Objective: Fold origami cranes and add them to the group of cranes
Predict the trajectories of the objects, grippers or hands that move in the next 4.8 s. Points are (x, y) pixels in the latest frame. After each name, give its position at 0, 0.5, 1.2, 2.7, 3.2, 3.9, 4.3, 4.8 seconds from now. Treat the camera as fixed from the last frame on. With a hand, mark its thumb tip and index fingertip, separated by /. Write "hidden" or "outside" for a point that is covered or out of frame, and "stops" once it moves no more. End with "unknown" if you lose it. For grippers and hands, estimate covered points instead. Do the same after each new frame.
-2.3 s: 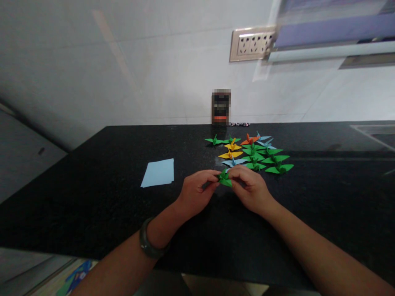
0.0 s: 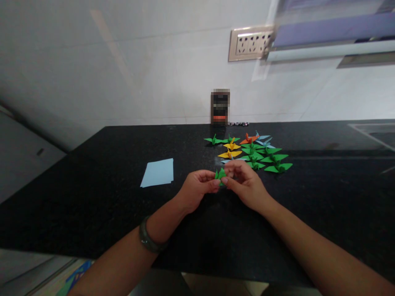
green origami crane: (220, 176) (221, 178) (223, 179) (222, 173) (223, 172) (220, 177) (216, 171) (214, 170)
left hand: (222, 182)/(219, 178) (224, 181)/(218, 176) (224, 185)/(219, 179) (220, 181)/(217, 180) (221, 178)/(218, 177) (218, 174)/(217, 177) (217, 176)/(214, 173) (217, 175)/(213, 172)
right hand: (223, 180)/(225, 167) (224, 177)/(222, 177) (225, 170)/(225, 173) (218, 182)/(222, 178) (222, 176)/(226, 180) (223, 177)/(224, 181) (221, 183)/(226, 166) (221, 181)/(222, 181)

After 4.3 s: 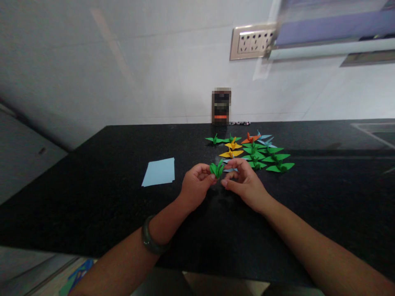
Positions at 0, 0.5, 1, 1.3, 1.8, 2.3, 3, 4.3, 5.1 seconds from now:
green origami crane: (217, 170) (216, 170) (220, 173) (221, 175) (223, 183) (224, 177) (223, 172) (220, 172) (224, 173)
left hand: (219, 176)/(215, 173) (218, 175)/(214, 172) (221, 176)/(220, 173) (221, 178)/(220, 174) (224, 181)/(218, 182) (224, 182)/(224, 177) (224, 178)/(220, 180) (219, 172)/(220, 180) (218, 179)/(222, 178)
right hand: (222, 182)/(228, 165) (222, 181)/(224, 180) (224, 178)/(225, 180) (221, 178)/(226, 179) (220, 188)/(226, 188) (221, 181)/(229, 184) (220, 179)/(229, 186) (221, 181)/(221, 181) (227, 180)/(226, 182)

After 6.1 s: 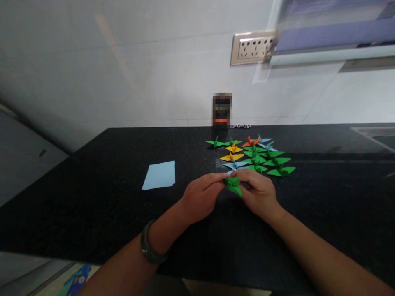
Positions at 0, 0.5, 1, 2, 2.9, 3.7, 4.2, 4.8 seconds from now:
green origami crane: (233, 185) (226, 177) (227, 186) (226, 190) (225, 182) (224, 179) (224, 178) (235, 193)
left hand: (220, 189)/(227, 189) (226, 186)/(224, 176) (222, 192)/(228, 184) (225, 195)/(223, 189) (225, 190)/(221, 185) (225, 184)/(219, 182) (226, 186)/(224, 184) (230, 197)/(230, 193)
right hand: (234, 183)/(231, 184) (225, 184)/(230, 183) (230, 178)/(231, 182) (227, 184)/(228, 182) (231, 182)/(233, 178) (219, 190)/(223, 179) (227, 180)/(228, 180) (226, 182)/(228, 183)

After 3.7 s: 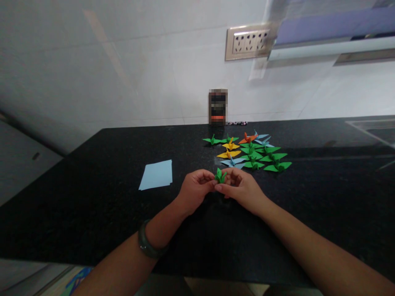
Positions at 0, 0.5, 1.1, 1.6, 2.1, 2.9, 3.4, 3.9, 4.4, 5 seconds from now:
green origami crane: (220, 177) (220, 176) (232, 191) (222, 178) (214, 172) (217, 175) (218, 176) (217, 174) (219, 180) (223, 175)
left hand: (221, 182)/(216, 180) (223, 184)/(221, 181) (227, 195)/(226, 191) (222, 183)/(220, 175) (216, 176)/(214, 173) (223, 184)/(219, 179) (220, 185)/(219, 181) (222, 184)/(218, 178) (221, 182)/(218, 177) (222, 182)/(222, 177)
right hand: (216, 187)/(220, 177) (223, 178)/(224, 178) (222, 180)/(225, 181) (225, 175)/(227, 173) (218, 186)/(215, 173) (221, 182)/(220, 187) (222, 180)/(220, 173) (222, 186)/(214, 187) (222, 178)/(226, 175) (218, 186)/(224, 184)

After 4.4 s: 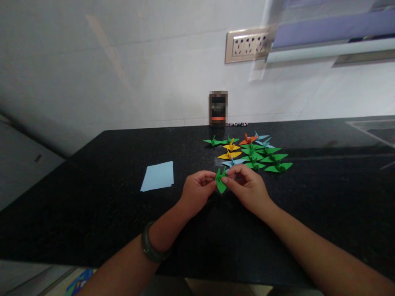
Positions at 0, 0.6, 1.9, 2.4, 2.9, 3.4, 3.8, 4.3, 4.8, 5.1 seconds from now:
green origami crane: (220, 181) (224, 176) (219, 192) (218, 190) (217, 186) (223, 178) (223, 180) (222, 178) stops
left hand: (222, 183)/(219, 178) (224, 183)/(223, 178) (224, 183)/(224, 189) (223, 182)/(220, 188) (222, 180)/(221, 187) (221, 179)/(215, 178) (221, 179)/(218, 183) (220, 178)/(218, 182) (216, 173)/(210, 184) (218, 176)/(214, 181)
right hand: (223, 179)/(227, 176) (220, 187)/(225, 185) (225, 185)/(227, 187) (222, 181)/(223, 183) (223, 177)/(223, 185) (220, 181)/(225, 181) (223, 177)/(228, 182) (227, 177)/(229, 178) (227, 176)/(229, 176) (229, 173)/(231, 175)

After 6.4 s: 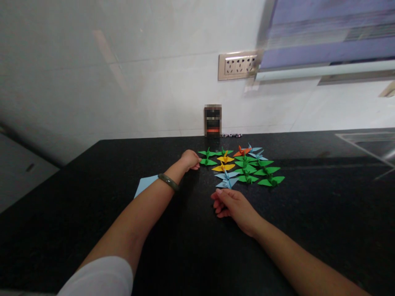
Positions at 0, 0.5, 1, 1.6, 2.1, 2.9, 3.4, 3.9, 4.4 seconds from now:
light blue paper sheet: (146, 185) (145, 192) (144, 191) (136, 183) (127, 182) (202, 205) (206, 194) stops
light blue paper sheet: hidden hidden hidden (152, 183) (140, 194) (134, 187) stops
left hand: (205, 159)/(201, 160) (163, 181)/(162, 171) (152, 186)/(153, 177) (145, 177)/(145, 174) (140, 168)/(136, 175) (202, 171)/(219, 180) (197, 172)/(214, 182) (213, 189)/(216, 186) (213, 189)/(216, 188)
right hand: (215, 189)/(212, 199) (215, 190)/(213, 199) (216, 190)/(214, 199) (216, 190)/(214, 199) (215, 191)/(213, 199) (226, 197)/(217, 196) (220, 189)/(226, 192) (223, 184)/(225, 187) (223, 183)/(226, 190)

